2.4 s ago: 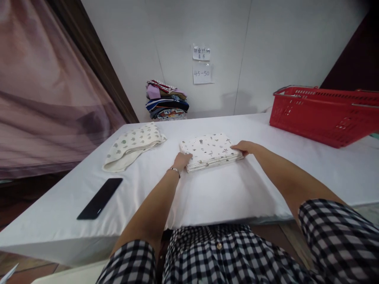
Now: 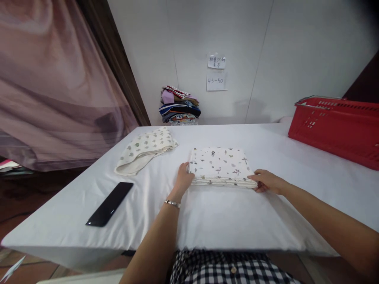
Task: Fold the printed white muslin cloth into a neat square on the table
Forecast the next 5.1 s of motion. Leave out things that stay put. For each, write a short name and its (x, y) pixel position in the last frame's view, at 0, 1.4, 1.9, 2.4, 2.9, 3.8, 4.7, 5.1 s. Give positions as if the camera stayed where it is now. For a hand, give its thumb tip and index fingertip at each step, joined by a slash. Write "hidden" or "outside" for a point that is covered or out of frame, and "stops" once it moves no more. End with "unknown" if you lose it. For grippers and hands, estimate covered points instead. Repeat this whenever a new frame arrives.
printed white muslin cloth: (221, 166) (219, 166) (217, 167) (221, 167) (221, 157) stops
left hand: (193, 175)/(188, 162) (208, 156)/(201, 150) (197, 154)/(189, 151) (197, 164)/(192, 167) (200, 154)/(196, 157) (194, 165)/(192, 166) (192, 165)/(194, 168) (191, 164)/(190, 168)
right hand: (246, 177)/(251, 178) (223, 156)/(226, 149) (224, 151)/(225, 148) (226, 154)/(229, 153) (227, 143)/(231, 139) (196, 162)/(196, 165) (195, 164)/(195, 166) (197, 161)/(197, 163)

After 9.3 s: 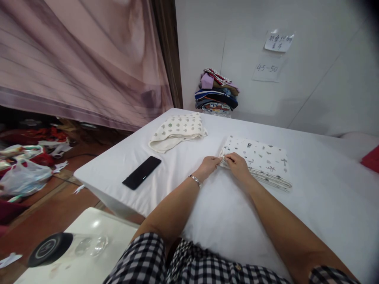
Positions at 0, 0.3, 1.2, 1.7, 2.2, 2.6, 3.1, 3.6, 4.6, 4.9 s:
left hand: (223, 158)/(219, 163) (221, 159)/(219, 163) (224, 164)/(219, 168) (223, 159)/(218, 162) (222, 158)/(218, 162) (223, 159)/(220, 162) (221, 161)/(221, 156) (220, 162)/(222, 158) (221, 160)/(220, 156) (218, 158)/(219, 154)

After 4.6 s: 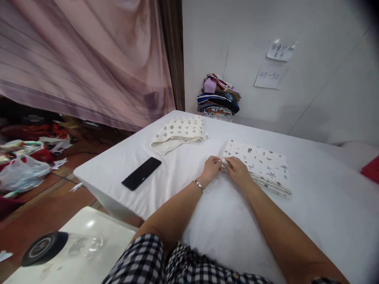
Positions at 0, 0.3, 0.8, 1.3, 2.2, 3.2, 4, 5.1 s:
left hand: (222, 163)/(220, 160) (219, 162)/(220, 158) (224, 169)/(220, 170) (223, 164)/(221, 163) (222, 167)/(219, 168) (225, 164)/(219, 159) stops
right hand: (226, 164)/(223, 162) (227, 164)/(224, 159) (228, 163)/(226, 159) (229, 163)/(226, 159) (229, 163)/(226, 158) (228, 163)/(227, 158) (228, 164)/(225, 160) (236, 175)/(230, 169)

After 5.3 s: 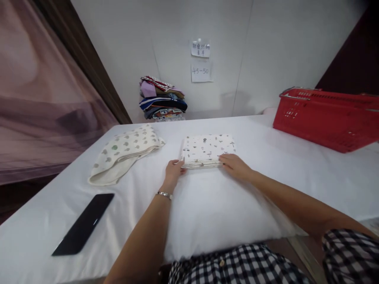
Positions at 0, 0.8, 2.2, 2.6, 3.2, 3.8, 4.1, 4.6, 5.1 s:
printed white muslin cloth: (209, 151) (210, 151) (212, 150) (213, 150) (215, 147) (210, 101) (208, 140) (212, 149) (214, 153)
left hand: (184, 161)/(179, 161) (184, 161)/(180, 161) (187, 165)/(184, 167) (191, 165)/(189, 165) (185, 153)/(180, 152) (173, 99)/(176, 101) (183, 146)/(185, 148) (185, 165)/(180, 165) (187, 169)/(181, 169)
right hand: (224, 164)/(218, 162) (235, 157)/(241, 159) (237, 155)/(236, 154) (239, 152)/(238, 151) (244, 145)/(245, 139) (238, 98)/(238, 95) (231, 142)/(233, 138) (239, 157)/(239, 150) (238, 157)/(238, 148)

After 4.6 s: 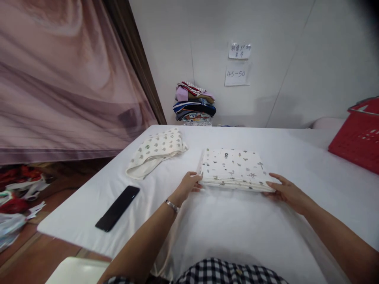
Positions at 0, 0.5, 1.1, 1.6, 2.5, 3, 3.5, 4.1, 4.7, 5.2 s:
left hand: (202, 179)/(197, 176) (203, 184)/(198, 181) (203, 185)/(198, 182) (202, 183)/(197, 182) (202, 183)/(197, 181) (201, 183)/(197, 180) (209, 180)/(210, 176) (225, 182)/(226, 187) stops
right hand: (265, 185)/(268, 175) (264, 186)/(266, 173) (210, 182)/(207, 171) (200, 165)/(201, 157) (226, 158)/(228, 150) (246, 176)/(244, 169) (251, 187)/(244, 185) (246, 186)/(241, 186) (249, 185)/(245, 189) (249, 187)/(244, 188)

